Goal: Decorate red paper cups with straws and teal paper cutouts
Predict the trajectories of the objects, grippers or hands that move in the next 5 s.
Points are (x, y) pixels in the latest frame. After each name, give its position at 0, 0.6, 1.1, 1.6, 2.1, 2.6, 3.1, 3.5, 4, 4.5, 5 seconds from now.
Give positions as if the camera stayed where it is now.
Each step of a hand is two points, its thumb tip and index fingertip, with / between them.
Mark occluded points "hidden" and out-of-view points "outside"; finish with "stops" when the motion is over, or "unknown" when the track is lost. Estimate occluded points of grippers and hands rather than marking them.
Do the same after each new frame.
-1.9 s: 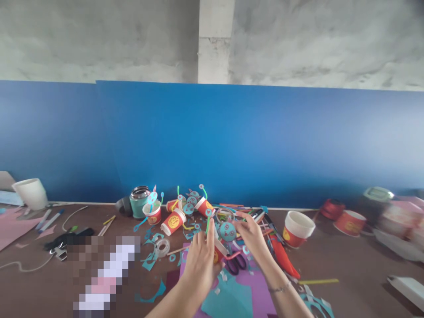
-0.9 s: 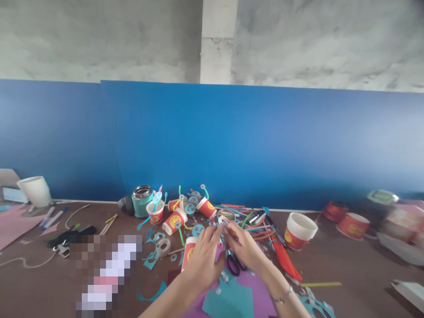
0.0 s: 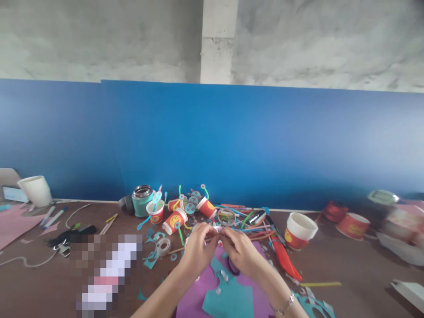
red paper cup with straws and teal face cutout: (195, 261) (195, 261) (195, 261) (195, 261) (195, 261) (194, 266) (172, 250) (167, 244) (182, 255) (186, 260) (190, 264)
large cut teal paper sheet: (229, 297) (229, 297) (229, 297) (230, 302) (247, 305) (242, 308) (242, 308) (239, 313) (241, 306) stops
left hand: (216, 235)/(218, 240) (213, 225)/(213, 233) (204, 215)/(204, 218) (203, 216)/(204, 217) (204, 218)/(204, 218) (196, 249)/(209, 233) (176, 230)/(190, 213) (170, 223)/(182, 207) (183, 231)/(196, 216) (204, 257)/(217, 240) (190, 243)/(202, 229)
right hand: (223, 238)/(218, 242) (220, 233)/(222, 242) (231, 249)/(228, 250) (233, 267)/(225, 269) (236, 266)/(230, 271) (239, 249)/(234, 254) (224, 250)/(220, 256) (210, 275)/(204, 259) (231, 252)/(218, 242) (234, 250)/(225, 240) (242, 242)/(233, 234)

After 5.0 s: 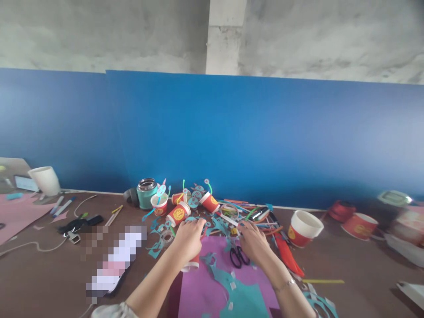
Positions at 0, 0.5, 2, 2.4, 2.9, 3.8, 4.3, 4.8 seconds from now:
red paper cup with straws and teal face cutout: (193, 256) (187, 253) (187, 254) (189, 251) (189, 253) (186, 245) stops
left hand: (194, 236)/(205, 223) (189, 233)/(201, 221) (190, 230)/(199, 219) (192, 228)/(200, 215) (198, 226)/(203, 214) (200, 227)/(207, 217) stops
right hand: (245, 237)/(236, 229) (227, 259)/(212, 239) (233, 277)/(226, 271) (245, 297)/(242, 290) (243, 281)/(235, 274) (246, 296)/(241, 286) (246, 296)/(236, 278) unknown

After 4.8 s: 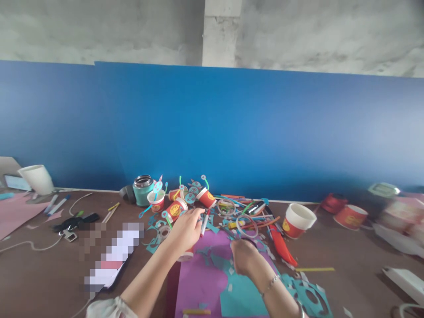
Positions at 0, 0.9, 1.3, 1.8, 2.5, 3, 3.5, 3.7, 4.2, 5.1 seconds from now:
left hand: (198, 222)/(205, 213) (214, 231)/(216, 223) (217, 233)/(218, 224) (218, 232)/(219, 222) (217, 218)/(206, 206) (219, 220)/(209, 209) (219, 220)/(209, 209) (215, 219)/(208, 209) (220, 220)/(213, 213) (214, 221)/(218, 225)

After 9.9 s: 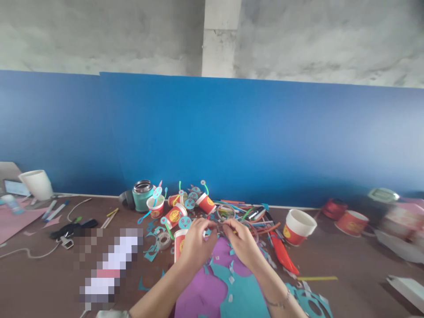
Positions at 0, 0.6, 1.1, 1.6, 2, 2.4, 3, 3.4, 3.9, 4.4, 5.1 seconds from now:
red paper cup with straws and teal face cutout: (180, 247) (185, 250) (203, 256) (215, 270) (215, 271) (215, 271) (215, 271) (217, 273) (210, 268) (198, 254) (215, 232)
small paper cutout: (221, 224) (227, 223) (230, 221) (227, 222) (224, 223) (223, 225) (221, 227) (221, 229) hidden hidden hidden
left hand: (213, 231)/(218, 229) (187, 229)/(179, 228) (205, 241)/(204, 248) (213, 266)/(221, 270) (214, 267)/(219, 269) (214, 267)/(220, 268) (213, 267)/(219, 267) (217, 268)/(221, 268) (210, 259)/(216, 260) (196, 238)/(199, 239) (194, 209)/(186, 195)
right hand: (224, 225)/(221, 231) (227, 222)/(226, 228) (231, 221)/(229, 227) (230, 224)/(226, 228) (227, 225)/(224, 231) (226, 225)/(224, 231) (222, 227)/(223, 235) (224, 229)/(220, 232) (226, 223)/(221, 217) (229, 226)/(225, 229) (236, 213)/(230, 215)

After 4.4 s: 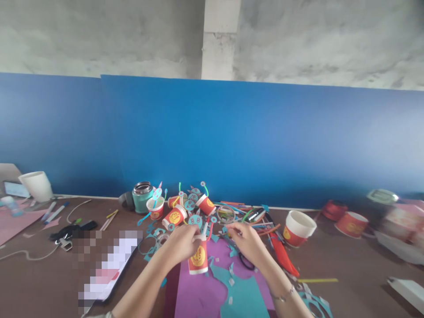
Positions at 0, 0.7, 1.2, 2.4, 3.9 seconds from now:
red paper cup with straws and teal face cutout: (198, 256) (214, 233) (214, 254) (218, 253) (197, 213)
left hand: (196, 239)/(199, 241) (194, 211)/(185, 196) (214, 221)/(216, 223) (218, 225)/(213, 220) (201, 215)/(181, 203)
right hand: (229, 227)/(225, 231) (236, 215)/(230, 216) (228, 219)/(221, 222) (226, 219)/(216, 221) (219, 231)/(219, 222)

